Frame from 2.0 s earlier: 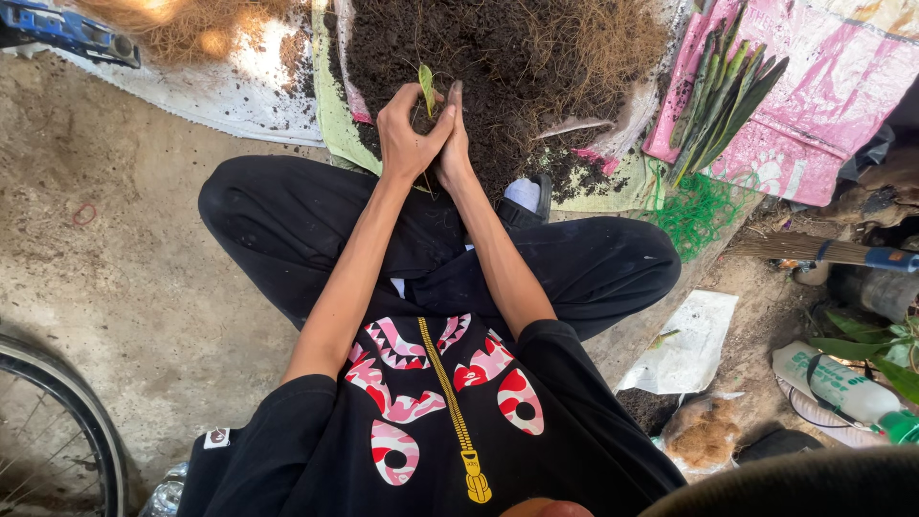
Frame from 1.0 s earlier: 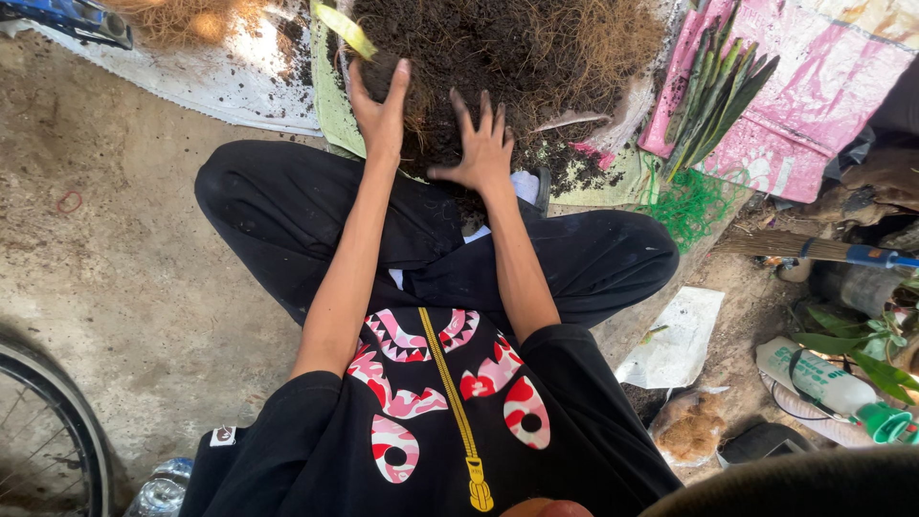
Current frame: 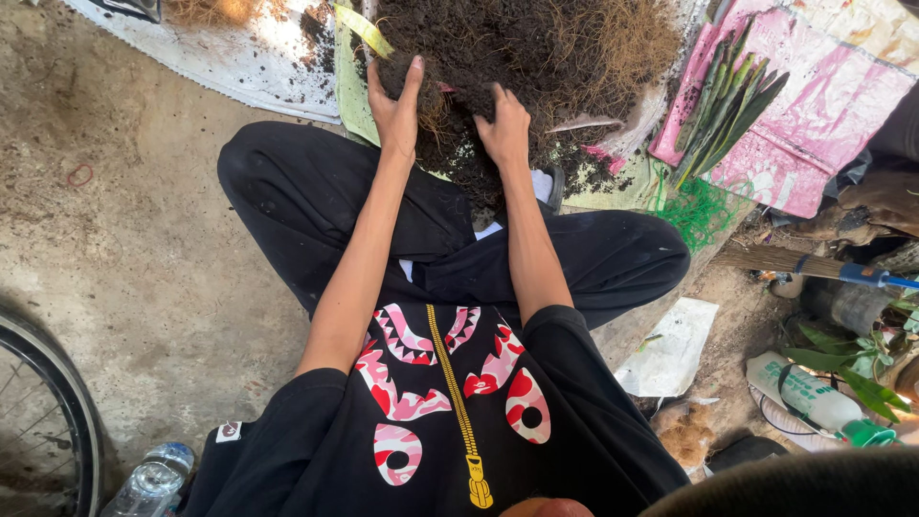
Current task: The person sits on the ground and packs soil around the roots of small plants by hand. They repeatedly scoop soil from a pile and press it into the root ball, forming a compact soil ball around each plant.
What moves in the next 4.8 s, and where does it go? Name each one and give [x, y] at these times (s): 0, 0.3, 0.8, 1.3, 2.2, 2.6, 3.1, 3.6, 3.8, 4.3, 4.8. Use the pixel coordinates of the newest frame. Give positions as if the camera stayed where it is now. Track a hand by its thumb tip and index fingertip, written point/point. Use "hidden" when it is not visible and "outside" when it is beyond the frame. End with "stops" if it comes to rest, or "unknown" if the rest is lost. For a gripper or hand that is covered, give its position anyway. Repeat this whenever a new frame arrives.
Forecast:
small snake plant with soil root ball: [393, 68] [393, 70] [394, 69] [395, 69] [396, 74] [395, 77] [415, 85] [413, 80] [417, 84] [452, 97] [427, 87]
left hand: [421, 65]/[374, 60] [417, 64]/[371, 60] [417, 66]/[372, 61] [417, 65]/[371, 60] [419, 68]/[369, 65] [418, 67]/[399, 62] [417, 69]/[415, 59] [416, 63]/[391, 72] [411, 64]/[396, 67] [480, 99]/[461, 81] [440, 76]/[427, 65]
right hand: [481, 117]/[494, 84] [519, 77]/[512, 80] [518, 74]/[524, 70] [498, 82]/[502, 66] [492, 73]/[524, 40] [446, 145]/[459, 132] [462, 150]/[456, 142] [422, 123]/[427, 74] [444, 109]/[456, 72] [496, 86]/[473, 70] [476, 91]/[480, 88]

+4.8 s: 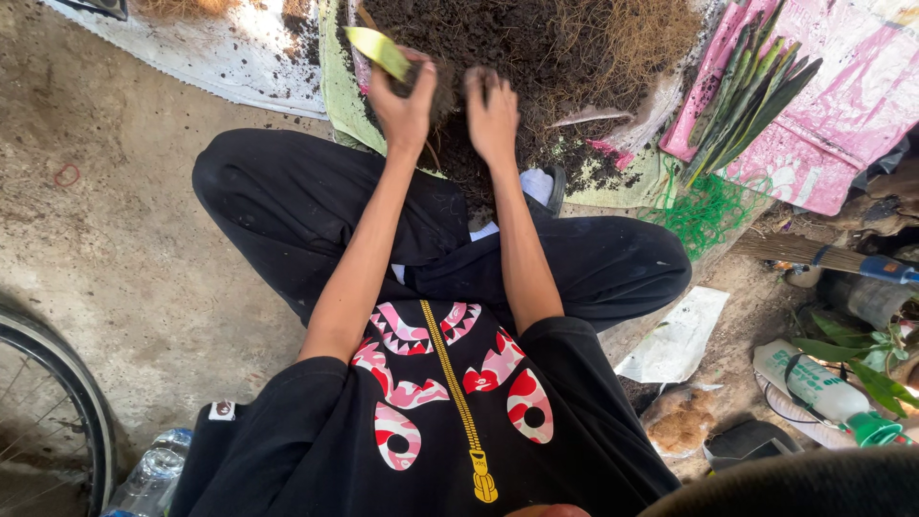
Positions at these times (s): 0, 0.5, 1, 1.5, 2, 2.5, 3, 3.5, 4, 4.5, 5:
small snake plant with soil root ball: [416, 80] [395, 81] [397, 82] [400, 88] [403, 83] [424, 75] [412, 77] [441, 100] [457, 113] [450, 94] [389, 82]
left hand: [431, 69]/[416, 57] [383, 64]/[376, 60] [382, 63]/[375, 60] [383, 65]/[376, 62] [377, 54]/[395, 52] [406, 59]/[385, 68] [380, 64]/[362, 72] [472, 105]/[447, 83] [478, 120]/[476, 84] [481, 117]/[448, 72] [404, 71]/[329, 72]
right hand: [470, 83]/[476, 78] [457, 84]/[453, 27] [489, 44]/[485, 64] [464, 58]/outside [475, 127]/[471, 99] [470, 86]/[472, 62] [447, 105]/[458, 73] [498, 86]/[479, 68] [499, 85]/[465, 82] [495, 86]/[470, 72] [441, 86]/[461, 67]

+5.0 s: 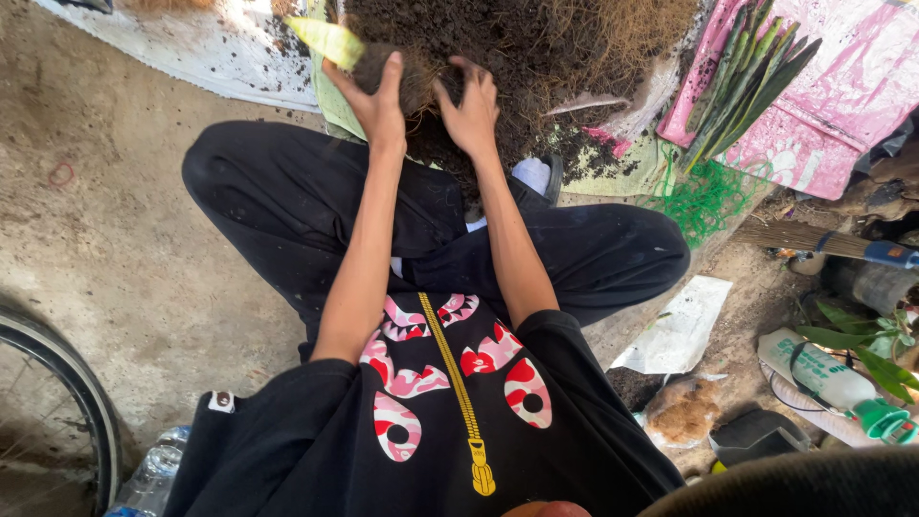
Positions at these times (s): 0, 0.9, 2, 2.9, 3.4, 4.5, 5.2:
small snake plant with soil root ball: [383, 72] [389, 82] [399, 65] [412, 69] [445, 89] [380, 57] [375, 63]
left hand: [398, 59]/[324, 63] [393, 66]/[330, 77] [373, 36]/[392, 19] [436, 63]/[399, 27] [467, 92]/[448, 46] [391, 36]/[337, 19] [373, 41]/[329, 36]
right hand: [437, 75]/[456, 55] [469, 36]/[470, 38] [469, 102]/[466, 91] [486, 70]/[448, 49] [466, 74]/[466, 48] [443, 79]/[484, 43] [422, 53]/outside

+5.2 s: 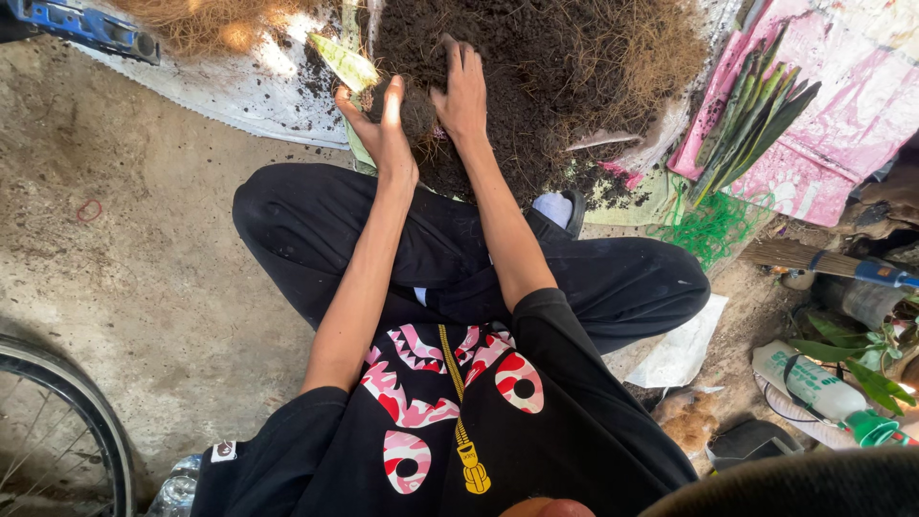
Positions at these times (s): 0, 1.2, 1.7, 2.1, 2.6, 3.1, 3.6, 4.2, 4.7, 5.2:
small snake plant with soil root ball: [395, 102] [380, 102] [381, 101] [382, 103] [382, 103] [383, 105] [385, 105] [387, 107] [399, 102] [420, 106]
left hand: [396, 83]/[350, 76] [386, 81]/[334, 84] [388, 81]/[332, 87] [388, 81]/[332, 87] [388, 83]/[336, 85] [389, 87]/[339, 86] [391, 87]/[333, 91] [392, 89]/[338, 94] [395, 89]/[357, 88] [417, 94]/[385, 81]
right hand: [436, 89]/[448, 37] [495, 80]/[527, 68] [508, 76]/[521, 60] [489, 88]/[511, 56] [486, 101]/[498, 60] [498, 98]/[500, 66] [515, 76]/[510, 58] [547, 65]/[550, 42] [471, 141]/[480, 108] [468, 114]/[465, 84]

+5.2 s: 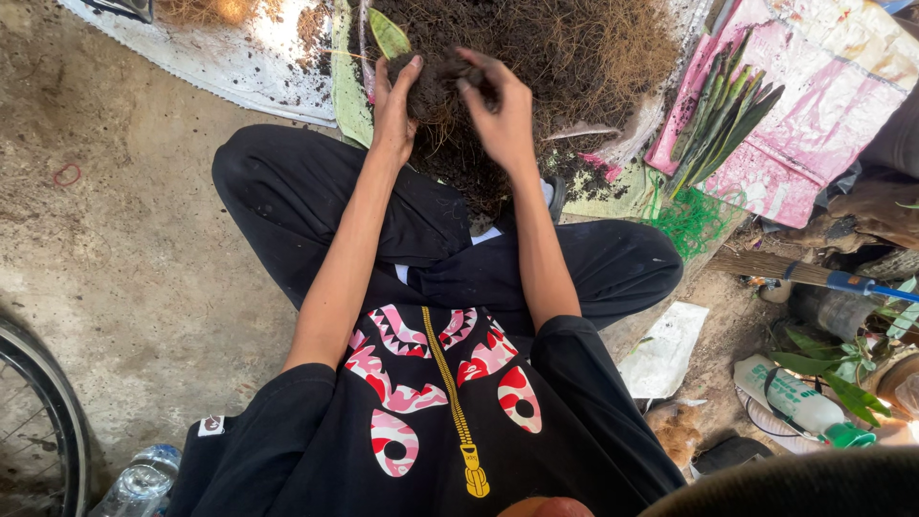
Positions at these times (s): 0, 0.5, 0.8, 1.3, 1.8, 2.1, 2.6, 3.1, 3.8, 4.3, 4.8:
small snake plant with soil root ball: [418, 82] [423, 84] [426, 77] [440, 99] [457, 102] [425, 74] [406, 87] [411, 88] [418, 92] [434, 94] [433, 94]
left hand: [415, 67]/[384, 59] [428, 71]/[381, 59] [448, 84]/[400, 46] [472, 97]/[451, 65] [481, 106]/[442, 53] [458, 83]/[383, 42] [416, 68]/[341, 77] [418, 73]/[362, 62] [416, 71]/[385, 54] [426, 71]/[400, 54] [452, 91]/[419, 55]
right hand: [465, 85]/[463, 54] [453, 98]/[451, 81] [474, 70]/[444, 55] [475, 80]/[474, 60] [497, 76]/[459, 70] [486, 69]/[449, 65] [441, 94]/[465, 26] [469, 93]/[469, 70] [465, 130]/[471, 103] [467, 94]/[466, 70] [490, 92]/[469, 74]

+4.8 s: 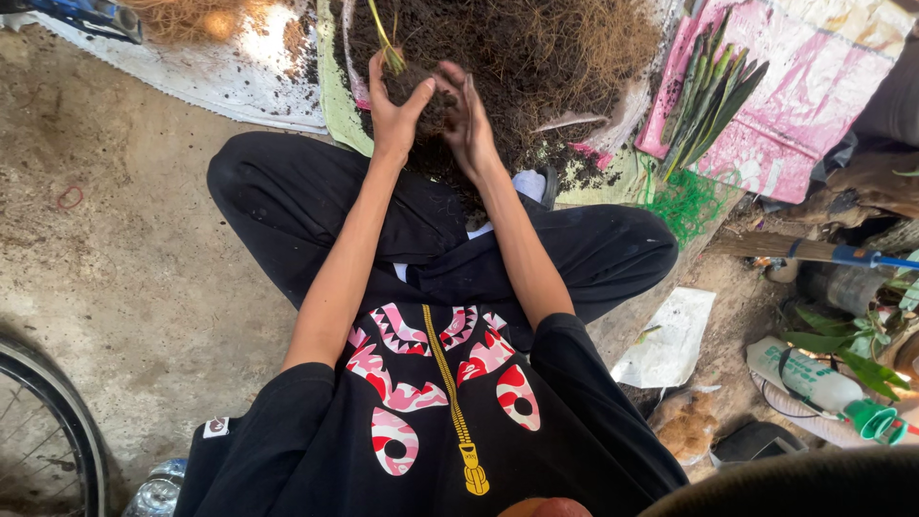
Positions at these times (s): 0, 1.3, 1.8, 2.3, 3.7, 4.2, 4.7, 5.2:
small snake plant with soil root ball: [415, 92] hidden hidden [389, 86] [420, 72] [442, 95] [423, 77] [406, 79]

